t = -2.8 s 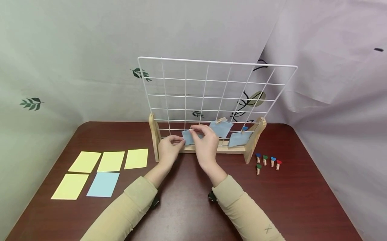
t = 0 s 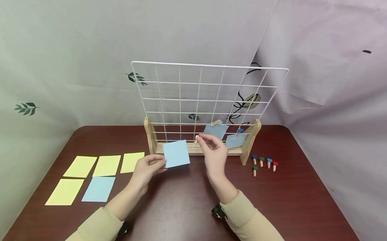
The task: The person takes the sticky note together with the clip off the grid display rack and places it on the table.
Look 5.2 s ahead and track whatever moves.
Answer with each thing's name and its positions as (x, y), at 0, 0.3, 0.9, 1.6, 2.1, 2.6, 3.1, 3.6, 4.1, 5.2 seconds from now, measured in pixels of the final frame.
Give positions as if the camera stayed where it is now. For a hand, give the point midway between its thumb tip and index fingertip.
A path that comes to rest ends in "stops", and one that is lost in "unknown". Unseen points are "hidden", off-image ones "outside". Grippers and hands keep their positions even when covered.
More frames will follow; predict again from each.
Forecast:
blue sticky note: (176, 153) (169, 157) (155, 164) (141, 173) (133, 177) (130, 182) (127, 186) (129, 185) stops
wooden clip with white heart: (196, 140) (201, 142) (208, 145) (225, 151) (235, 156) (247, 162) (257, 166) (264, 171) stops
left hand: (162, 162) (154, 165) (139, 172) (125, 181) (115, 184) (111, 188) (107, 192) (110, 192) (110, 191) (108, 189)
right hand: (195, 136) (199, 139) (208, 141) (227, 147) (236, 152) (248, 158) (259, 162) (265, 168) stops

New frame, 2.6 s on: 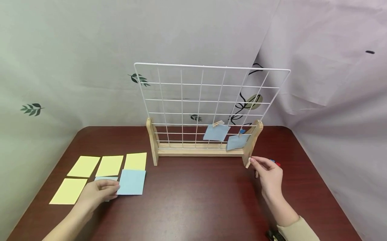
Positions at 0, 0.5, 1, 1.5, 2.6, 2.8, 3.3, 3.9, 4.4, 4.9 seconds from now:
wooden clip with white heart: (249, 163) (259, 167) (266, 172) stops
left hand: (113, 188) (110, 192) (112, 192) (112, 191) (111, 189) (111, 186) (116, 180) (130, 173) (143, 167) (156, 164)
right hand: (250, 159) (261, 163) (268, 170) (266, 172) (266, 171) (268, 169) (266, 164) (258, 158) (251, 156) (244, 153)

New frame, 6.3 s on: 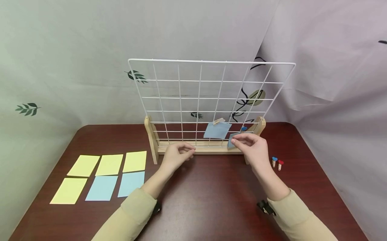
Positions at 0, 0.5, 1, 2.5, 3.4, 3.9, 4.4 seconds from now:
left hand: (192, 152) (200, 146) (200, 140) (202, 134) stops
right hand: (231, 139) (228, 133) (227, 128) (222, 122) (219, 120) stops

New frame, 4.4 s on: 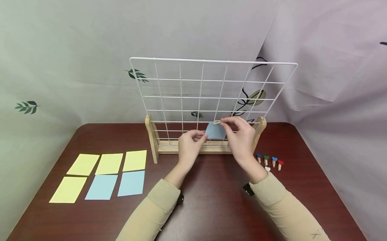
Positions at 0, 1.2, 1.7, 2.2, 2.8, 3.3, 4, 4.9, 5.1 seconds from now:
blue sticky note: (216, 131) (214, 133) (209, 138) (200, 145) (188, 152) (181, 160) (168, 168) (161, 179) (160, 179)
wooden clip with white heart: (218, 123) (223, 124) (225, 129) (227, 138) (233, 145) (240, 151) (255, 156) (272, 170) (273, 172)
left hand: (204, 135) (201, 140) (194, 146) (185, 154) (173, 162) (165, 169) (153, 178) (146, 188) (145, 189)
right hand: (220, 120) (226, 124) (228, 130) (229, 137) (234, 145) (244, 151) (258, 155) (274, 169) (276, 171)

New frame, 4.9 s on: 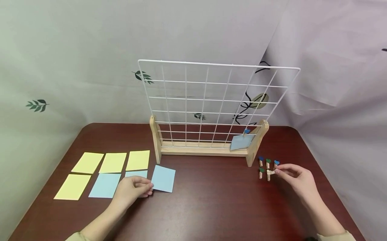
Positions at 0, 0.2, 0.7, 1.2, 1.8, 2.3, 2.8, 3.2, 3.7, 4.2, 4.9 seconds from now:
wooden clip with white heart: (273, 173) (275, 175) (276, 178) stops
left hand: (148, 187) (147, 188) (146, 187) (146, 188) (145, 190) (146, 190) (146, 189) (148, 188) (154, 181) (165, 175) (178, 169)
right hand: (275, 172) (277, 174) (277, 178) (277, 178) (277, 178) (277, 178) (279, 176) (278, 174) (273, 172) (269, 170) (263, 162)

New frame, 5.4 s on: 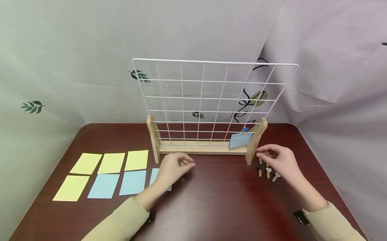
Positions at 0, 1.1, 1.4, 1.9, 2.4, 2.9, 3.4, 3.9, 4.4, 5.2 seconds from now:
left hand: (191, 165) (215, 156) (221, 152) (226, 149) (227, 146) stops
right hand: (256, 154) (248, 145) (249, 142) (248, 139) (248, 138) (247, 137) (248, 135) (248, 133) (247, 129) (244, 128)

